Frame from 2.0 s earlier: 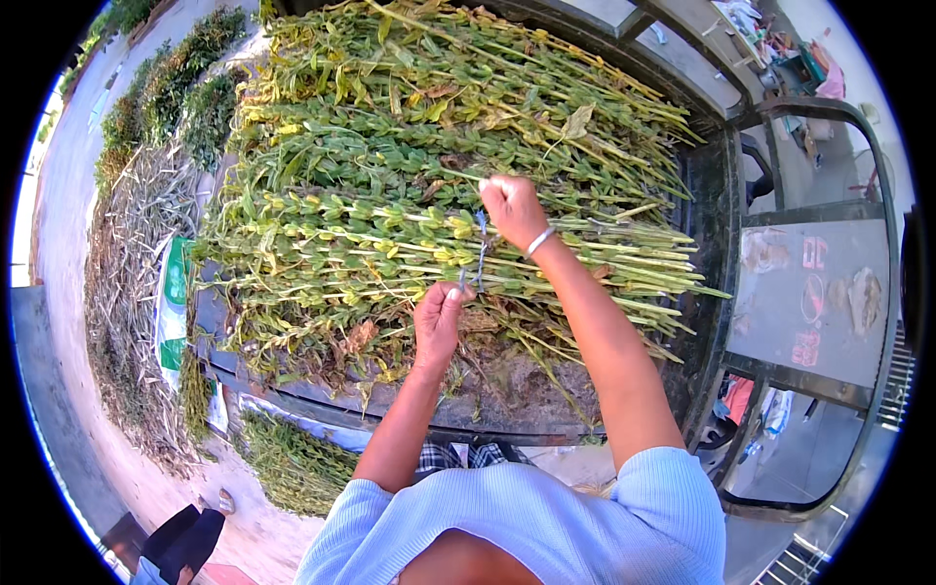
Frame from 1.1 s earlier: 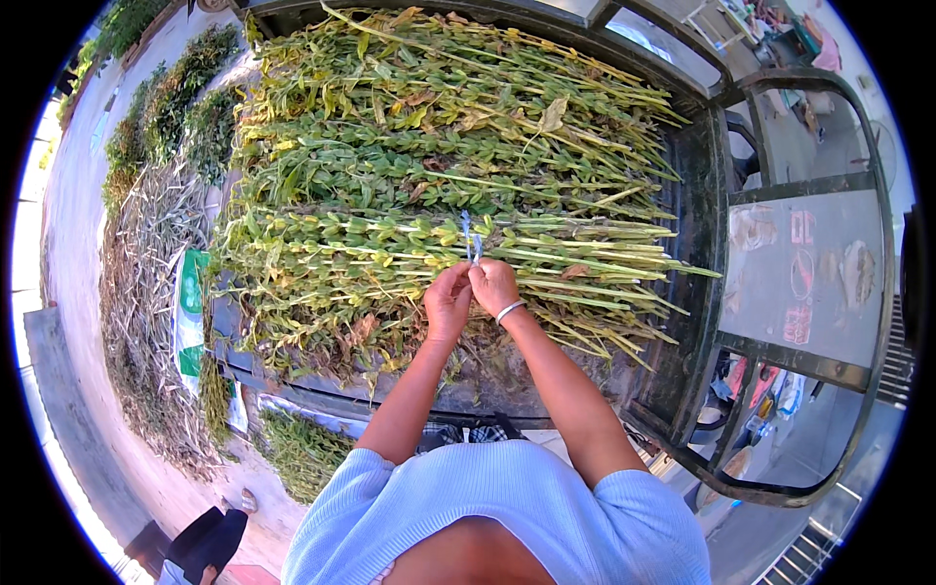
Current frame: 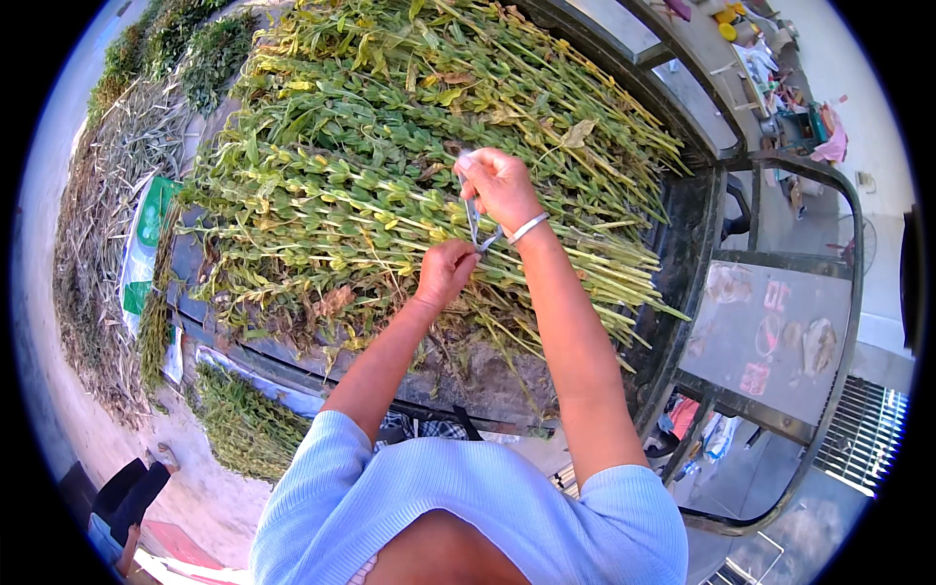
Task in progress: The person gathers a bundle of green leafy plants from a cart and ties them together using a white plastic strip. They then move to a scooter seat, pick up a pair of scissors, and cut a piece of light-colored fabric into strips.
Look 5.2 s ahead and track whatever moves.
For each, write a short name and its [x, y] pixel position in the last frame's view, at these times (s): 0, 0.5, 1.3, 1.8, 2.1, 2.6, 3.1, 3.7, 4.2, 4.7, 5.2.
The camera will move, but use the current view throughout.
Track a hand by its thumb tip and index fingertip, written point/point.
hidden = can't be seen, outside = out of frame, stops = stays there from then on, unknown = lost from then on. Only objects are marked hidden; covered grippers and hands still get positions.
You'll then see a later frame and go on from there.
bundle of green sesame stalks: [417, 231] [417, 231] [417, 231] [417, 231] [417, 231] [417, 231] [417, 231] [417, 231] [410, 219] [384, 291] [394, 344]
pale blue tying strip: [474, 222] [467, 231] [466, 230] [466, 231] [466, 224] [467, 227] [472, 230] [468, 225] [468, 239] [452, 325] [459, 381]
left hand: [473, 257]/[470, 253] [470, 252]/[467, 254] [463, 258]/[451, 250] [460, 261]/[456, 254] [476, 263]/[464, 260] [468, 268]/[463, 267] [470, 317]/[464, 314] [472, 263]/[463, 268] [457, 284]/[447, 284] [390, 298]/[419, 281] [388, 348]/[419, 326]
right hand: [460, 168]/[467, 169] [474, 266]/[478, 239] [473, 256]/[474, 252] [475, 265]/[476, 264] [476, 255]/[480, 260] [471, 256]/[476, 252] [474, 213]/[483, 214] [474, 211]/[477, 205] [470, 209]/[480, 188] [438, 345]/[451, 280] [453, 443]/[458, 411]

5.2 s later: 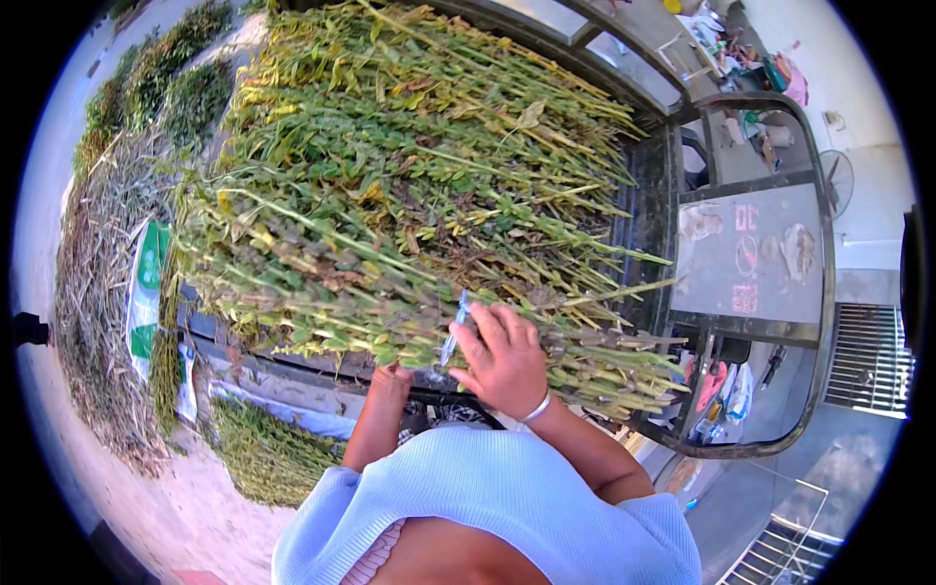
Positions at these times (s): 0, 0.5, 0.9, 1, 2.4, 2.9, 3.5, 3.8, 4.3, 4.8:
bundle of green sesame stalks: [395, 300] [370, 308] [375, 321] [377, 318] [354, 302] [397, 264] [257, 456] [274, 505] [297, 532] [149, 497]
pale blue tying strip: [456, 325] [440, 310] [430, 336] [430, 342] [407, 336] [463, 364] [325, 432] [357, 508] [369, 542] [219, 541]
left hand: [390, 310]/[416, 290] [385, 309]/[419, 267] [409, 338]/[430, 286] [411, 339]/[431, 286] [445, 315]/[451, 261] [460, 353]/[449, 269] [259, 546]/[219, 503] [282, 547]/[275, 537] [315, 550]/[314, 549] [169, 554]/[158, 545]
right hand: [457, 379]/[457, 335] [537, 427]/[559, 396] [528, 314]/[528, 313] [562, 300]/[558, 309] [568, 425]/[590, 397] [518, 479]/[587, 334] [341, 523]/[290, 461] [316, 538]/[298, 515] [317, 544]/[321, 536] [175, 526]/[167, 507]

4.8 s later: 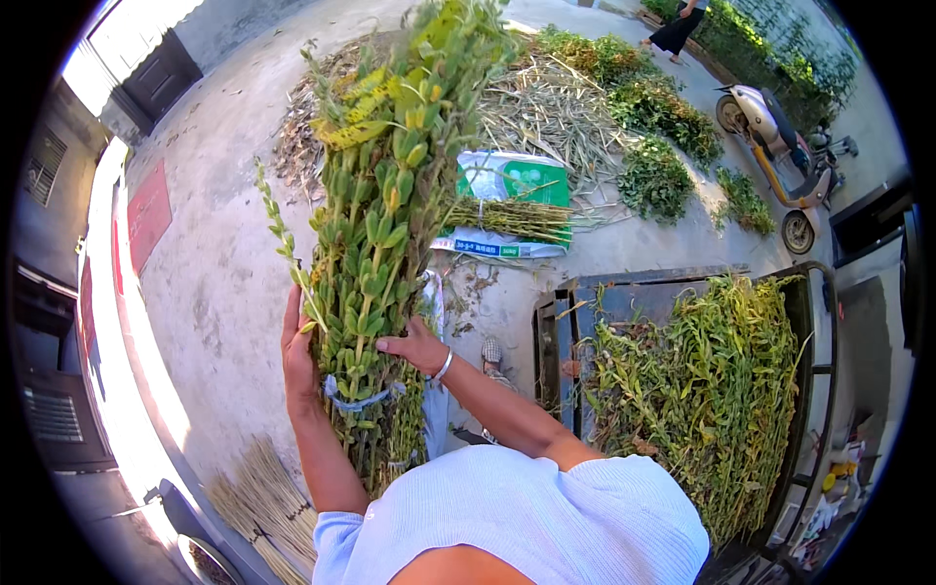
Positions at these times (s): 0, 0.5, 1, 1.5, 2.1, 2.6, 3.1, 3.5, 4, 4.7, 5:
bundle of green sesame stalks: [373, 271] [362, 105] [445, 162] [459, 183] [485, 173] [485, 173] [485, 173] [485, 173] [485, 173] hidden hidden
pale blue tying strip: [358, 399] [445, 245] [493, 167] [499, 170] [505, 172] [505, 172] hidden hidden hidden hidden hidden
left hand: [305, 320]/[299, 285] [366, 113]/[388, 107] [429, 162]/[441, 161] [444, 195]/[452, 207] [401, 290]/[407, 298] [424, 201]/[418, 199] [507, 182]/[503, 186] [480, 267]/[479, 259] [571, 359]/[574, 333] [656, 407]/[650, 399] [636, 399]/[635, 377]
right hand: [375, 343]/[376, 309] [433, 126]/[452, 66] [460, 152]/[451, 130] [476, 182]/[477, 170] [506, 230]/[512, 229] [561, 258]/[569, 267] [445, 390]/[434, 390] [493, 435]/[490, 434] [412, 494]/[407, 495] [454, 559]/[452, 558] [443, 557]/[437, 558]

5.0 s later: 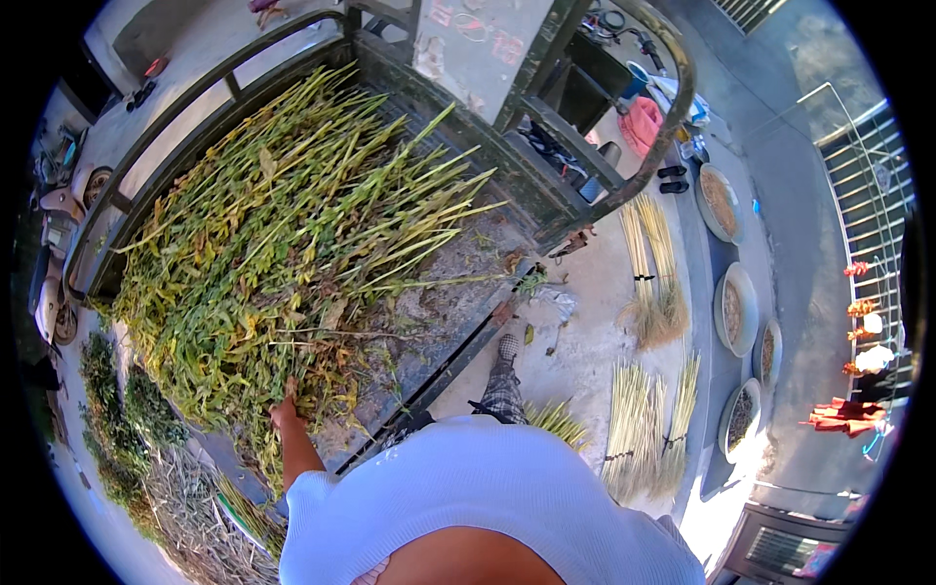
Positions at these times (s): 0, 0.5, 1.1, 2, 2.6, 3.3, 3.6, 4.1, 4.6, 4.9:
narrow whitish cloth strip: hidden hidden hidden [599, 217] [630, 221] [638, 177] [612, 184] [615, 214] [607, 207] [610, 209]
black glove with orange cuff: hidden [543, 139] [543, 139] [543, 139] [543, 139] [543, 139] [543, 139] [537, 134] [476, 90] [476, 90]
left hand: [288, 397]/[277, 405] [358, 401]/[356, 406] [529, 216]/[526, 216] [622, 242]/[613, 243] [628, 178]/[637, 193] [614, 169]/[624, 179] [627, 184]/[630, 191] [633, 202]/[635, 208] [622, 195]/[623, 200] [626, 198]/[625, 203]
right hand: [544, 449]/[548, 453] [608, 320]/[606, 319] [604, 330]/[603, 332] [607, 220]/[609, 227] [635, 236]/[633, 233] [617, 180]/[617, 180] [576, 148]/[574, 142] [535, 124]/[532, 121] [536, 155]/[529, 145] [537, 149]/[527, 136]

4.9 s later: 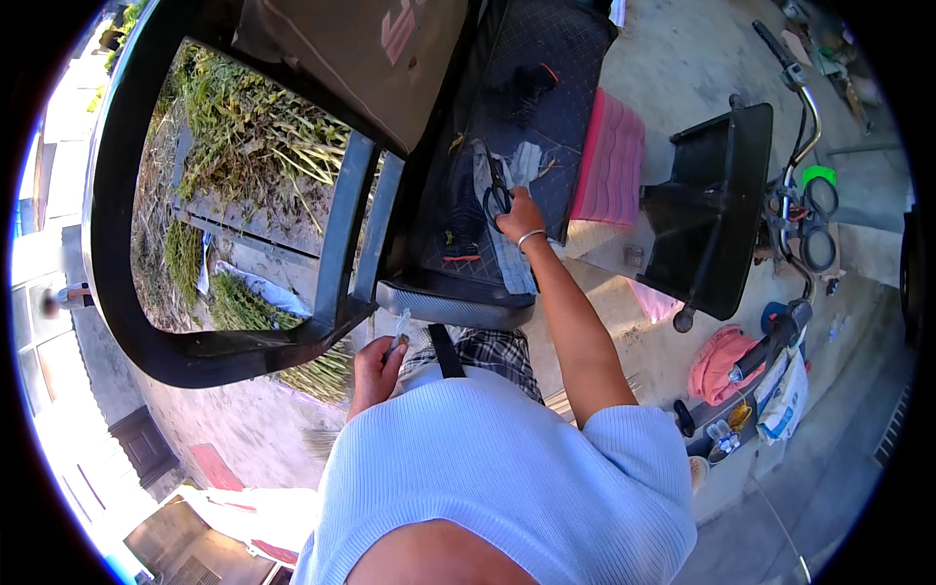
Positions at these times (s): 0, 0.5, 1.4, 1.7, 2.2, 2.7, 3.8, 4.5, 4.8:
narrow whitish cloth strip: [399, 331] [376, 327] [439, 452] [435, 462] [436, 425] [390, 358] [460, 254] stops
large dark-handled scissors: [496, 187] [538, 394] [477, 352] [468, 330] [453, 379] [423, 433] [635, 307] [557, 206] [587, 130]
light grey-blue fabric piece: [449, 314] [449, 314] [449, 314] [449, 314] [435, 397] [383, 414] [488, 179] [500, 202] [487, 164]
left hand: [404, 348]/[400, 348] [356, 384]/[354, 388] [415, 444]/[411, 447] [413, 445]/[408, 449] [411, 432]/[412, 437] [349, 438]/[344, 424] [437, 240]/[436, 233] [446, 232]/[436, 232] [398, 175]/[389, 174]
right hand: [503, 210]/[516, 188] [527, 415]/[536, 375] [468, 358]/[483, 349] [463, 331]/[474, 326] [449, 388]/[446, 377] [413, 433]/[411, 412] [619, 305]/[625, 296] [535, 204]/[550, 183] [565, 131]/[583, 110]

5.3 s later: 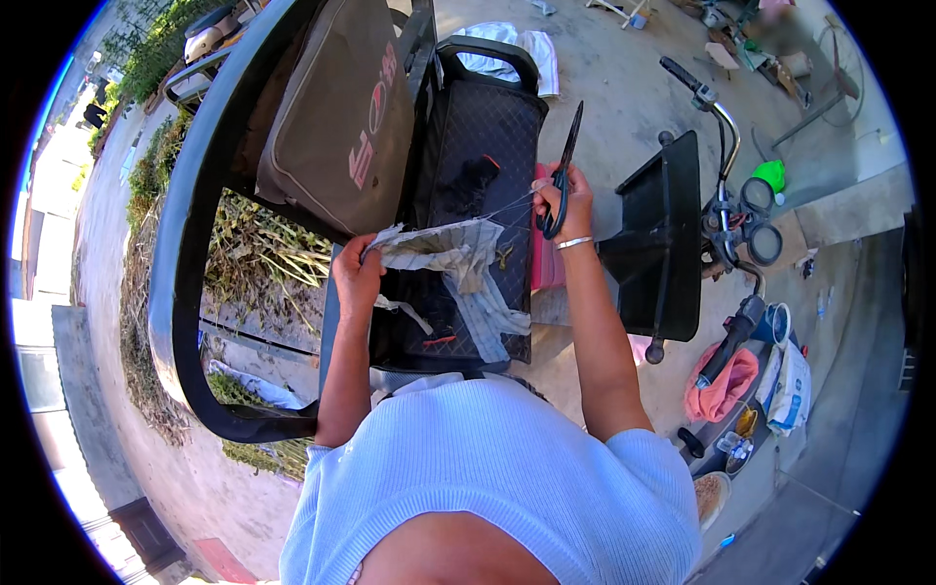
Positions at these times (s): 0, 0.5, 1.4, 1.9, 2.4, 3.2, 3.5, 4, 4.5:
large dark-handled scissors: [560, 178] [634, 182] [535, 287] [568, 283] [563, 291] [541, 321] [528, 316] [533, 316] [535, 330]
light grey-blue fabric piece: [439, 246] [438, 226] [504, 285] [524, 287] [536, 247] [481, 255] [485, 261] [466, 254] [475, 264]
left hand: [376, 248]/[381, 238] [371, 242]/[383, 233] [507, 366]/[505, 355] [462, 355]/[457, 347] [465, 312]/[463, 275] [469, 251]/[468, 240] [476, 264]/[478, 253] [476, 288]/[494, 276] [475, 303]/[492, 293]
right hand: [539, 184]/[551, 167] [608, 187]/[621, 164] [526, 265]/[509, 268] [558, 269]/[548, 239] [552, 279]/[538, 239] [538, 342]/[523, 308] [524, 342]/[511, 310] [524, 343]/[518, 315] [528, 361]/[532, 328]

